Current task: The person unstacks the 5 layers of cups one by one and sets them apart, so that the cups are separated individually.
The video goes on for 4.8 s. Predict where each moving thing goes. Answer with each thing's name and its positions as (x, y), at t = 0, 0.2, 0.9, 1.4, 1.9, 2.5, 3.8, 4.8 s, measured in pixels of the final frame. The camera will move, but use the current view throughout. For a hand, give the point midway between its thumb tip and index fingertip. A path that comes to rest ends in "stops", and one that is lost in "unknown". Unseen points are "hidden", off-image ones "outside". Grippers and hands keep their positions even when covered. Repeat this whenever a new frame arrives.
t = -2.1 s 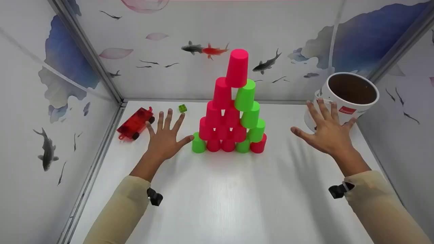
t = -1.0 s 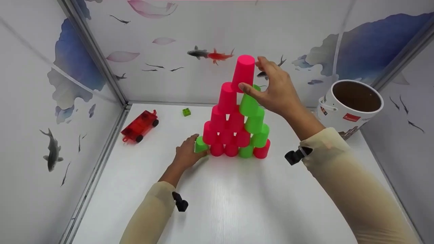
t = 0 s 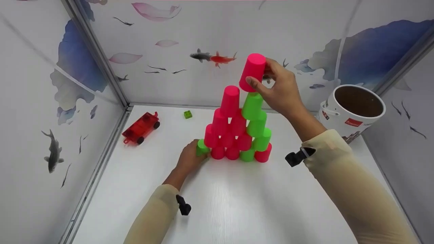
pink plastic cup: (253, 72) (267, 67) (304, 114) (302, 141) (297, 148) (292, 149) stops
green plastic cup: (252, 106) (252, 106) (252, 106) (252, 106) (252, 106) (252, 106) (253, 104) (278, 99)
right hand: (256, 73) (270, 68) (306, 113) (306, 141) (301, 147) (296, 149) (263, 100) (281, 98)

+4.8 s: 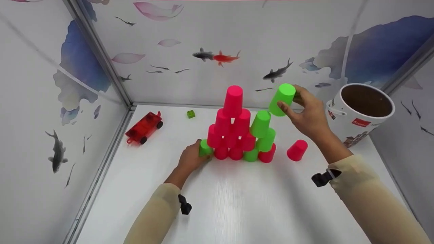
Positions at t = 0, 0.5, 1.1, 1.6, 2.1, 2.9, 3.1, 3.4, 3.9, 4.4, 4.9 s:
green plastic cup: (282, 100) (311, 113) (324, 137) (315, 151) (314, 151) stops
right hand: (285, 98) (313, 111) (326, 135) (319, 148) (318, 149) (315, 150) (315, 148) (319, 137) (292, 105) (247, 96) (235, 97)

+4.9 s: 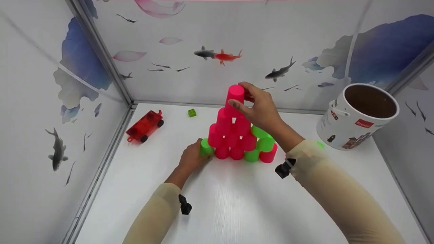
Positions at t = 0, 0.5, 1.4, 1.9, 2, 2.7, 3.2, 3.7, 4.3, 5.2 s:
pink plastic cup: (235, 100) (241, 94) (318, 102) (341, 131) (341, 137) (330, 153) (330, 153) (330, 153) (330, 153) (332, 149)
right hand: (236, 97) (244, 91) (321, 99) (344, 126) (345, 132) (333, 151) (333, 151) (333, 152) (336, 150) (281, 120)

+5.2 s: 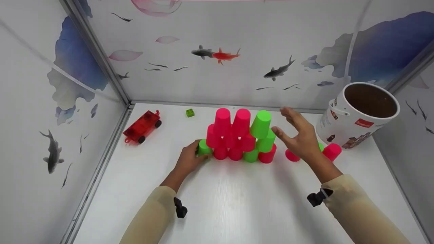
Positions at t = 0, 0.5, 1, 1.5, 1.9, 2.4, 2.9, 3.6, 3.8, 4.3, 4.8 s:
green plastic cup: (260, 124) (261, 124) (274, 121) (307, 134) (306, 151) (298, 166) stops
right hand: (280, 120) (262, 120) (276, 118) (308, 132) (308, 147) (301, 163) (301, 163) (300, 159) (300, 155) (288, 130) (259, 123)

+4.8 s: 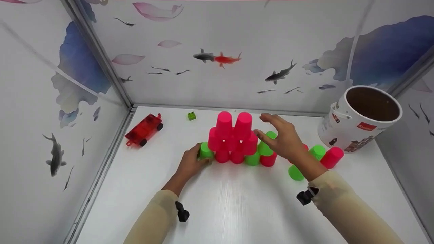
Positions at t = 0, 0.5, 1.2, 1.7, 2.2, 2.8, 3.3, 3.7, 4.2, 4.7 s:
pink plastic cup: (243, 125) (243, 125) (251, 120) (276, 122) (305, 132) (327, 152) (324, 167) (322, 171) stops
right hand: (260, 126) (246, 124) (253, 120) (278, 120) (307, 130) (327, 149) (324, 163) (320, 169) (320, 168) (320, 157)

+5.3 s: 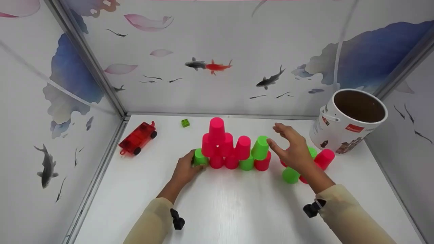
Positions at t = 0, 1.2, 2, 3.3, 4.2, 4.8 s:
pink plastic cup: (216, 131) (216, 130) (234, 123) (327, 152) (328, 173) (328, 173)
right hand: (273, 135) (220, 128) (237, 123) (329, 149) (331, 173) (330, 171)

